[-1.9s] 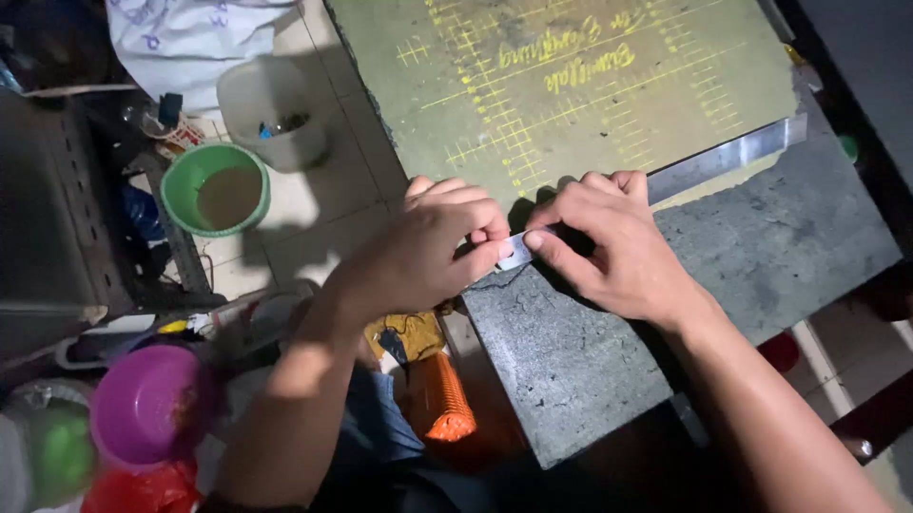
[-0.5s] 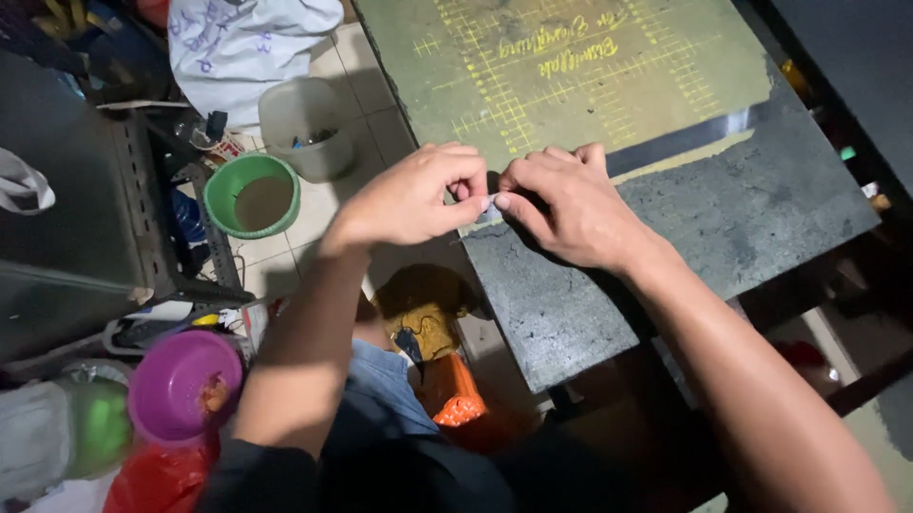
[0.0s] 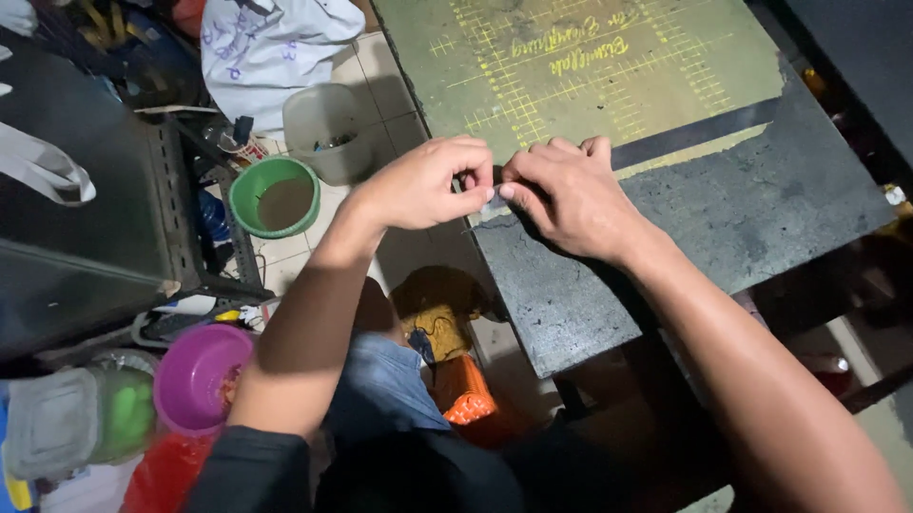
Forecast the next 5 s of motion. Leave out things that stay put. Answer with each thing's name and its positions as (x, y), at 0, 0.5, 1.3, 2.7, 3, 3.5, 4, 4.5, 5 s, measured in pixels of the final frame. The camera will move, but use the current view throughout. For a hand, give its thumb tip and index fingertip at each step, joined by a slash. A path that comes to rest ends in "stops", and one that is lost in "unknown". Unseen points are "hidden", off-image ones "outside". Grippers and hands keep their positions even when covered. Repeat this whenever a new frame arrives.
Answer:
steel ruler: (628, 154) (624, 157) (623, 154) (677, 161) (676, 172) (663, 170) (656, 170) (624, 168) (613, 161)
left hand: (484, 194)/(479, 200) (483, 206)/(472, 204) (489, 172)/(477, 193) (510, 267)/(516, 219) (511, 269)/(508, 195) (510, 268)/(508, 217) (510, 270)/(492, 212) (470, 246)/(467, 216) (467, 231)/(469, 230)
right hand: (505, 191)/(518, 189) (498, 200)/(511, 199) (508, 188)/(516, 190) (550, 167)/(550, 168) (558, 191)/(563, 184) (527, 195)/(530, 188) (521, 200)/(519, 192) (492, 202)/(487, 192) (486, 202)/(487, 201)

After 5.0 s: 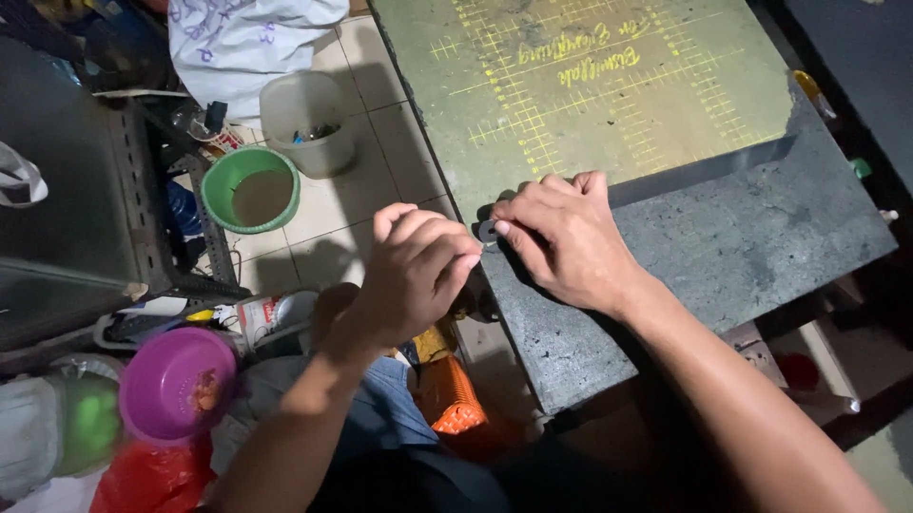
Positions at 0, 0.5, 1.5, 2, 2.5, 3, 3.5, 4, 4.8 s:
steel ruler: (636, 188) (634, 188) (647, 193) (661, 189) (653, 185) (654, 185) (684, 187) (754, 259) (712, 193)
left hand: (476, 255)/(477, 252) (475, 255)/(474, 250) (503, 232)/(509, 222) (507, 217)/(506, 229) (504, 222)/(497, 236) (506, 226)/(494, 245) (503, 216)/(516, 205) (520, 272)/(529, 235) (524, 214)/(530, 202)
right hand: (497, 226)/(498, 223) (493, 230)/(495, 231) (509, 217)/(508, 203) (545, 220)/(534, 209) (534, 220)/(528, 218) (535, 229)/(529, 230) (579, 195)/(575, 200) (633, 234)/(643, 231) (600, 206)/(581, 188)

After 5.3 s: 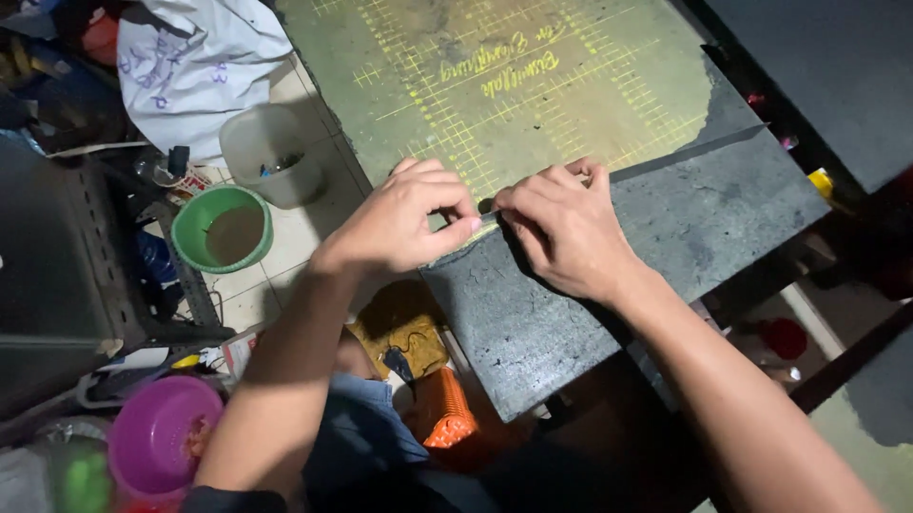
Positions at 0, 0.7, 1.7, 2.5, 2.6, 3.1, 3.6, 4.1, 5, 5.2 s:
steel ruler: (613, 172) (566, 192) (540, 192) (540, 191) (535, 189) (530, 193) (525, 191) (532, 196) (525, 201) (526, 204)
left hand: (479, 223)/(463, 230) (435, 232)/(419, 245) (404, 249)/(399, 265) (401, 247)/(394, 266) (401, 248)/(391, 267) (403, 255)/(395, 284) (413, 245)/(387, 279) (413, 250)/(385, 279) (409, 259)/(385, 286) (409, 259)/(385, 289)
right hand: (504, 215)/(499, 213) (467, 231)/(459, 222) (431, 245)/(434, 248) (429, 245)/(434, 246) (428, 244)/(435, 246) (422, 250)/(437, 254) (466, 226)/(469, 219) (474, 227)/(469, 223) (465, 233)/(466, 233) (466, 237)/(464, 237)

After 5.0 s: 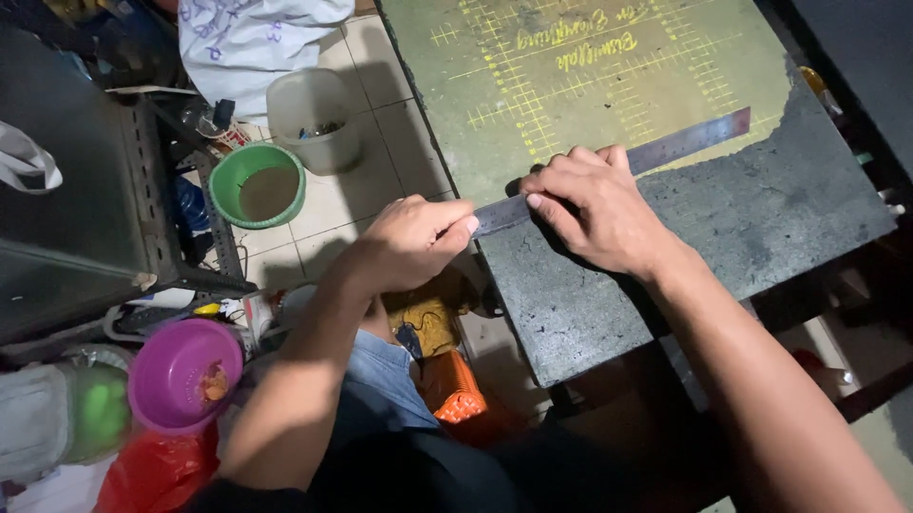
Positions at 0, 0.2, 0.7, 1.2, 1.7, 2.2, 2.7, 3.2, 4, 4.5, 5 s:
steel ruler: (596, 174) (598, 177) (663, 122) (633, 162) (631, 158) (630, 154) (628, 159) (631, 150) (613, 154) (610, 158) (626, 159)
left hand: (468, 218)/(440, 242) (470, 217)/(441, 245) (476, 210)/(497, 172) (471, 255)/(472, 244) (503, 198)/(490, 208) (506, 207)/(482, 219) (502, 206)/(478, 220) (510, 198)/(493, 211) (488, 196)/(466, 212) (488, 203)/(473, 221) (490, 201)/(479, 213)
right hand: (529, 200)/(527, 201) (529, 203)/(526, 205) (630, 116)/(624, 120) (536, 192)/(535, 167) (537, 191)/(534, 188) (534, 198)/(538, 197) (534, 197)/(536, 202) (542, 191)/(545, 194) (523, 195)/(531, 196) (524, 197)/(531, 199) (507, 205)/(513, 200)

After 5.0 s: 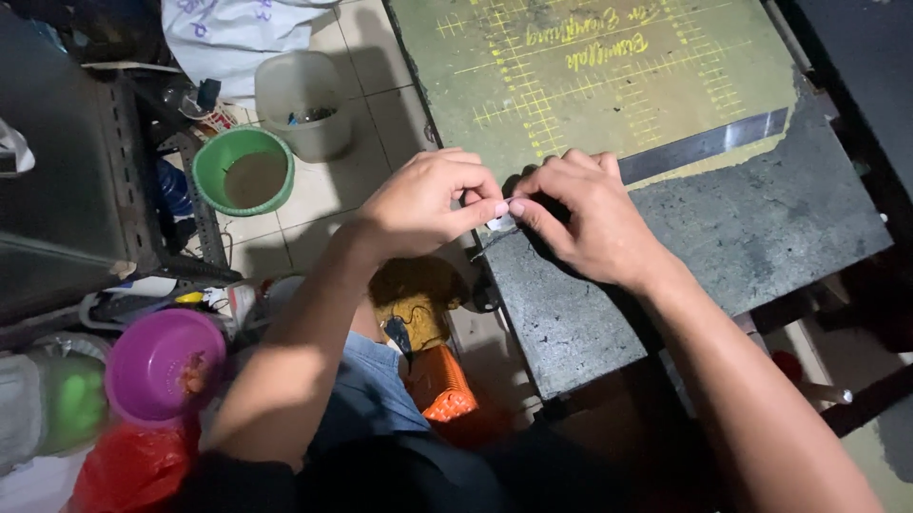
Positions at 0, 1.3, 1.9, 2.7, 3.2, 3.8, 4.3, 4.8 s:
left hand: (495, 205)/(483, 217) (496, 203)/(477, 220) (498, 201)/(484, 218) (494, 202)/(478, 217) (491, 207)/(471, 220) (492, 207)/(472, 219) (492, 205)/(471, 220) (491, 175)/(501, 185)

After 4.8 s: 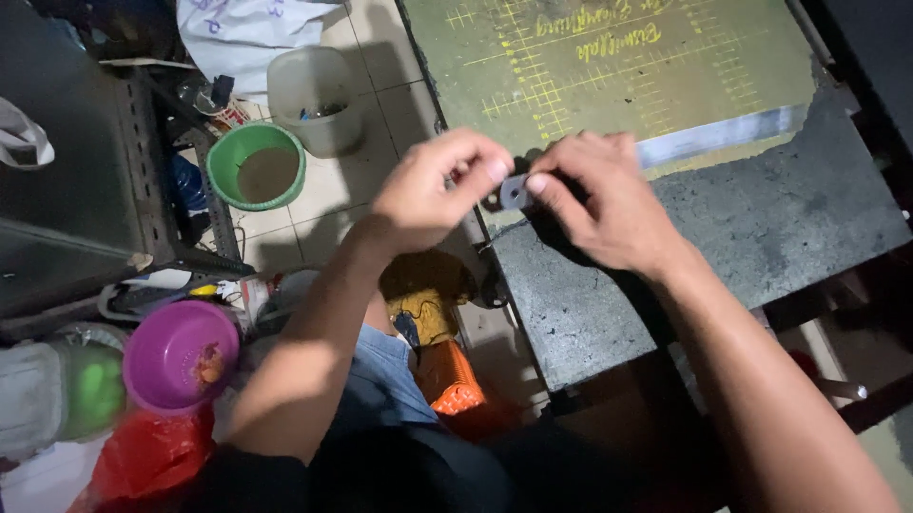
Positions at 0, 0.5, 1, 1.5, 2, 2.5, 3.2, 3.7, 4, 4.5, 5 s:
steel ruler: (649, 152) (695, 138) (768, 119) (745, 123) (732, 134) (742, 136) (755, 136) (758, 133) (752, 137) (773, 139) (778, 178)
small dark strip of peeled coating: hidden hidden hidden hidden hidden hidden hidden (565, 179) (556, 212) (566, 194) (580, 168)
left hand: (499, 162)/(509, 172) (482, 256)/(489, 240) (537, 231)/(550, 199) (497, 227)/(488, 230) (492, 230)/(484, 239) (511, 193)/(517, 176) (542, 191)/(528, 198) (566, 199)/(562, 199) (560, 240)/(555, 208) (563, 172)/(551, 189) (565, 184)/(572, 178)
right hand: (529, 184)/(532, 181) (606, 158)/(601, 161) (671, 111)/(662, 113) (659, 116)/(634, 121) (630, 134)/(612, 131) (640, 139)/(623, 139) (643, 137)/(625, 132) (647, 134)/(630, 131) (639, 138)/(625, 134) (658, 139)/(639, 129) (669, 203)/(669, 132)

